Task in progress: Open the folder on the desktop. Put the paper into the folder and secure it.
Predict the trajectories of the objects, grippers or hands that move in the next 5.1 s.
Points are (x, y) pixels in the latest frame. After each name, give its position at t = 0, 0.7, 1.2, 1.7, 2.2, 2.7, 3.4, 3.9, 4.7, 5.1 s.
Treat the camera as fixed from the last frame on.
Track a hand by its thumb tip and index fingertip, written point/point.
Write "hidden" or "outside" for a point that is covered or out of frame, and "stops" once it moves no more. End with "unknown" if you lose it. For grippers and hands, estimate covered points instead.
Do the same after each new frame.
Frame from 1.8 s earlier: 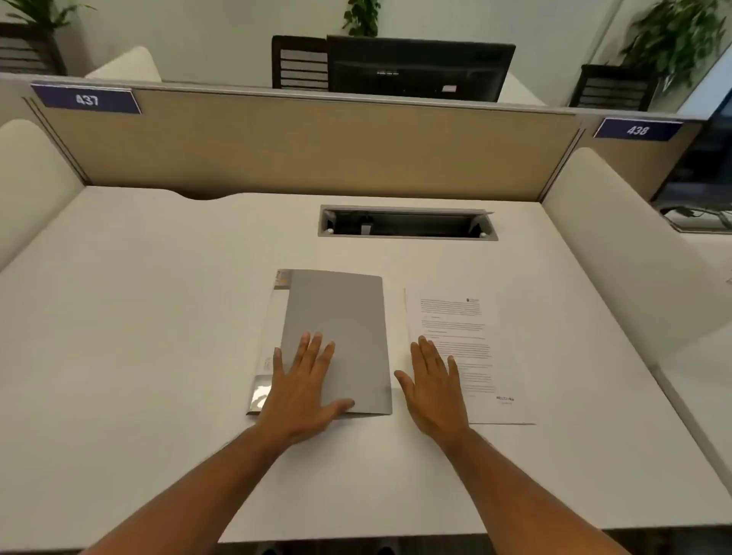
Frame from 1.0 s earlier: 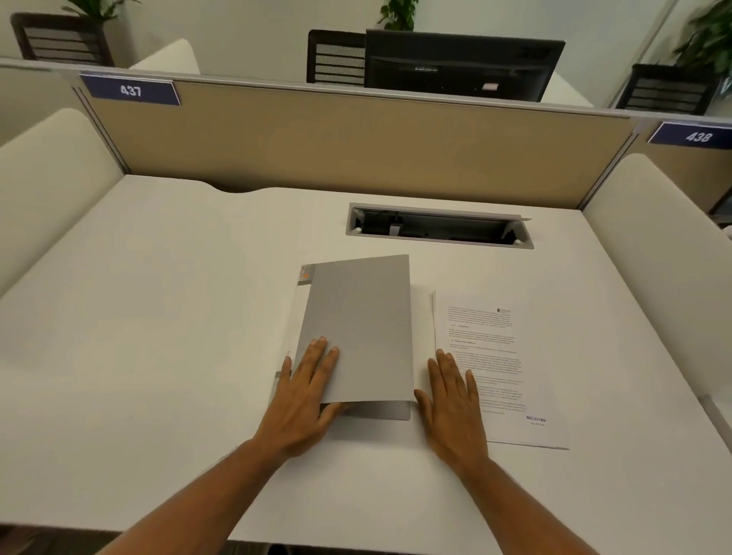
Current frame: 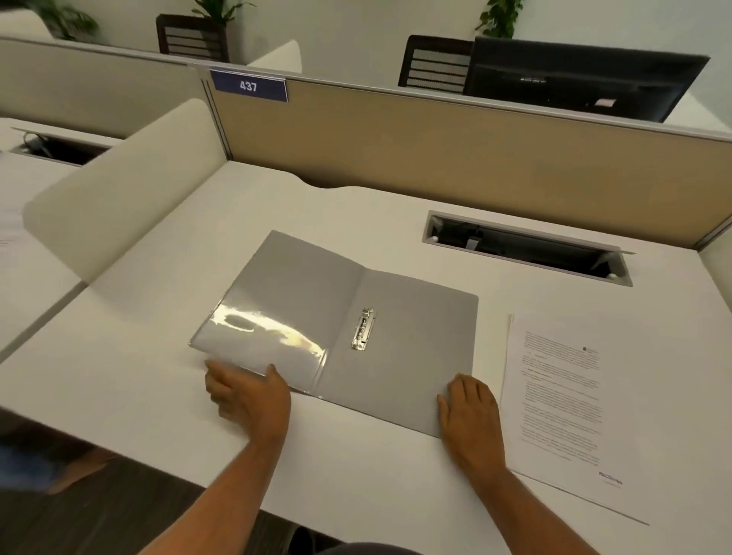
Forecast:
left hand: (277, 370)/(214, 363) (348, 340)/(352, 336) (351, 339)/(352, 337) (352, 340)/(351, 334) (356, 339)/(353, 331) (354, 343)/(350, 334) (358, 296)/(369, 300) (364, 287)/(365, 278) (523, 418)/(523, 374) (524, 439)/(521, 380)
right hand: (448, 400)/(454, 393) (448, 398)/(451, 378) (452, 397)/(452, 372) (449, 400)/(452, 371) (451, 397)/(450, 373) (451, 398)/(449, 373) (449, 398)/(449, 373) (448, 398)/(448, 373) (587, 417)/(617, 427) (599, 411)/(634, 432)

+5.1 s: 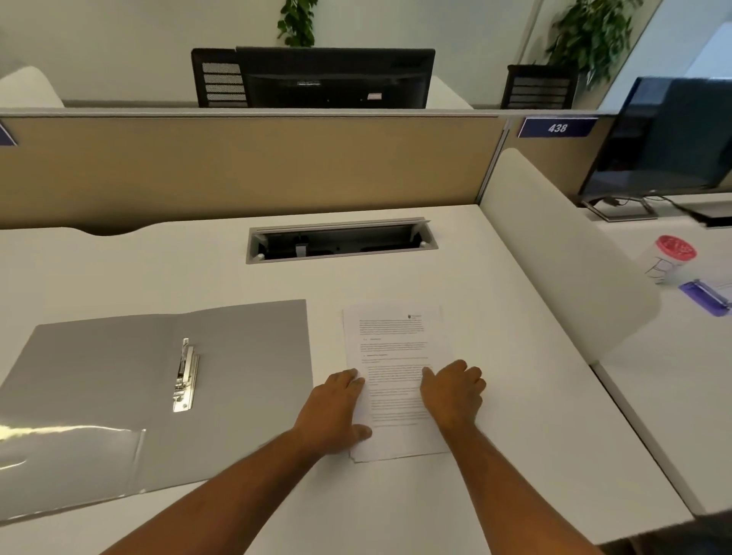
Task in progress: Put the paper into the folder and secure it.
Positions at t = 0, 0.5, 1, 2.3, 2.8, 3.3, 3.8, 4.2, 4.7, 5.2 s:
stack of printed paper: (400, 379) (404, 377) (408, 377) (258, 380) (248, 381) (244, 381) stops
left hand: (372, 426)/(360, 370) (372, 426)/(361, 370) (372, 426)/(361, 372) (203, 425)/(198, 423) (194, 427)/(185, 424) (188, 431)/(179, 418) (176, 444)/(176, 425) (197, 472)/(179, 432) (192, 474)/(184, 441) (191, 483)/(185, 457)
right hand: (426, 370)/(456, 375) (441, 358)/(450, 375) (445, 366)/(450, 373) (308, 370)/(305, 372) (296, 367)/(295, 368) (292, 367)/(291, 369) (285, 365)/(292, 367) (302, 426)/(312, 397) (306, 451)/(307, 423) (310, 460)/(307, 431)

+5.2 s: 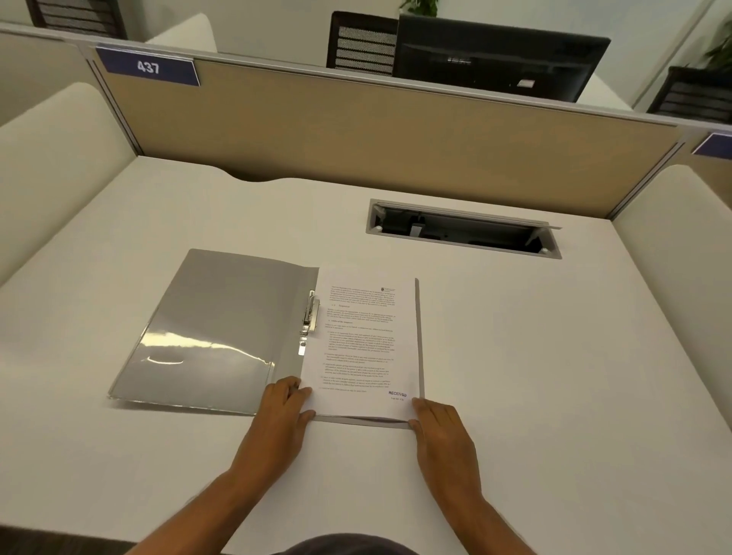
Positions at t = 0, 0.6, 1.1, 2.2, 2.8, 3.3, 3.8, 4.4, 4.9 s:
left hand: (308, 421)/(305, 397) (309, 309)/(308, 301) (326, 272)/(326, 261) (311, 270)/(315, 268) (304, 289)/(312, 299) (304, 292)/(310, 295) (298, 327)/(302, 325) (298, 342)/(295, 336) (298, 345)/(283, 325)
right hand: (414, 434)/(416, 407) (427, 351)/(431, 332) (404, 298)/(418, 270) (405, 290)/(414, 271) (430, 346)/(429, 334) (421, 350)/(421, 337) (402, 370)/(409, 351) stops

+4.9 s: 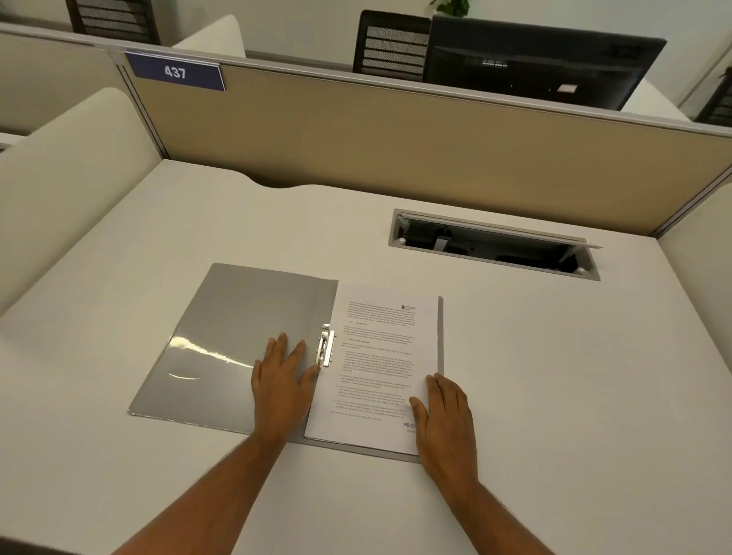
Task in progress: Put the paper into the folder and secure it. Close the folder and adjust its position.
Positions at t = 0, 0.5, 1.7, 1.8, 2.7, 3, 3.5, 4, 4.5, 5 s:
gray clip folder: (299, 355) (299, 355) (299, 356) (298, 355) (344, 383) (371, 379) (382, 368) (381, 371) (374, 370) (346, 329)
left hand: (314, 366)/(299, 342) (306, 365)/(295, 341) (158, 386)/(141, 368) (147, 382)/(135, 359) (278, 370)/(268, 322) (337, 414)/(325, 356) (351, 443)/(336, 384) (358, 443)/(345, 394) (325, 367)/(312, 381) (292, 331)/(288, 327)
right hand: (417, 398)/(433, 376) (418, 400)/(434, 376) (412, 410)/(434, 378) (412, 410)/(434, 378) (414, 414)/(432, 379) (425, 412)/(436, 380) (467, 389)/(461, 372) (427, 417)/(446, 384) (423, 416)/(440, 383) (392, 377)/(410, 347)

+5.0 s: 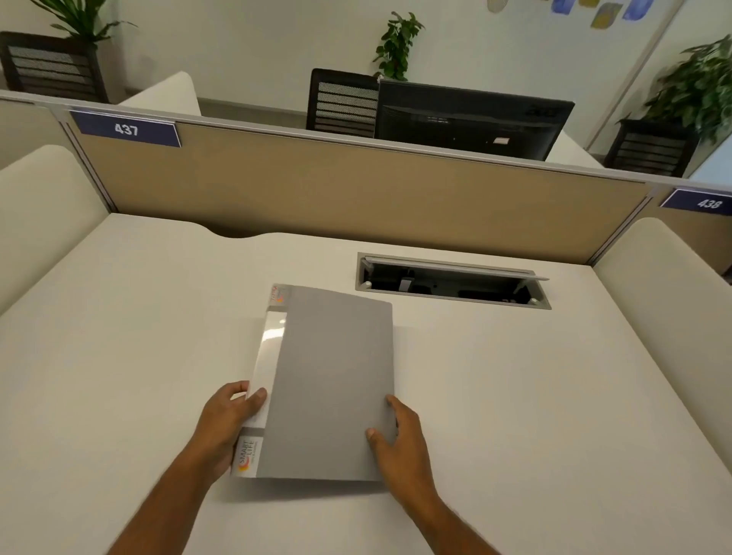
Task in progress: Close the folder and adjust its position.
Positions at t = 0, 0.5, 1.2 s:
gray clip folder: (320, 383) (289, 321) (287, 295)
left hand: (264, 392)/(258, 388) (240, 328)/(229, 331) (241, 300)/(225, 303)
right hand: (372, 430)/(388, 395) (315, 375)/(344, 326) (302, 342)/(329, 301)

